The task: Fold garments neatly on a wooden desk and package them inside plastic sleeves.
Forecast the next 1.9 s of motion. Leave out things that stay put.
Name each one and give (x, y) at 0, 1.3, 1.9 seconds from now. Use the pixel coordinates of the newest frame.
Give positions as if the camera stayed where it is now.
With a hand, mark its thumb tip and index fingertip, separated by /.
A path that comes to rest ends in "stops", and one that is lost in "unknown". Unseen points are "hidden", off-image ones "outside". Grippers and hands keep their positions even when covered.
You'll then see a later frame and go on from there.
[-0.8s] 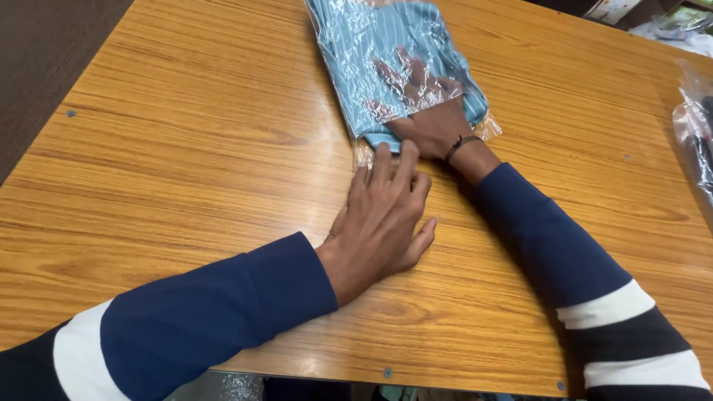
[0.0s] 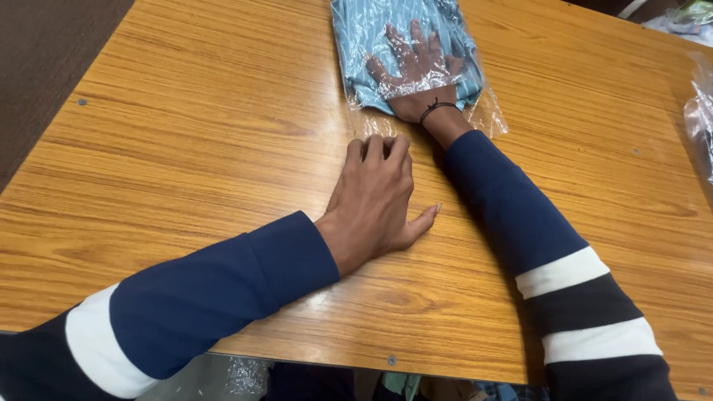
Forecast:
folded blue striped garment: (405, 50) (404, 62) (427, 98)
clear plastic sleeve: (412, 65) (403, 69) (422, 109)
left hand: (437, 210)/(382, 169) (377, 160)/(385, 150) (369, 113)/(378, 104)
right hand: (369, 67)/(392, 26) (377, 30)/(434, 9) (431, 207)/(431, 184)

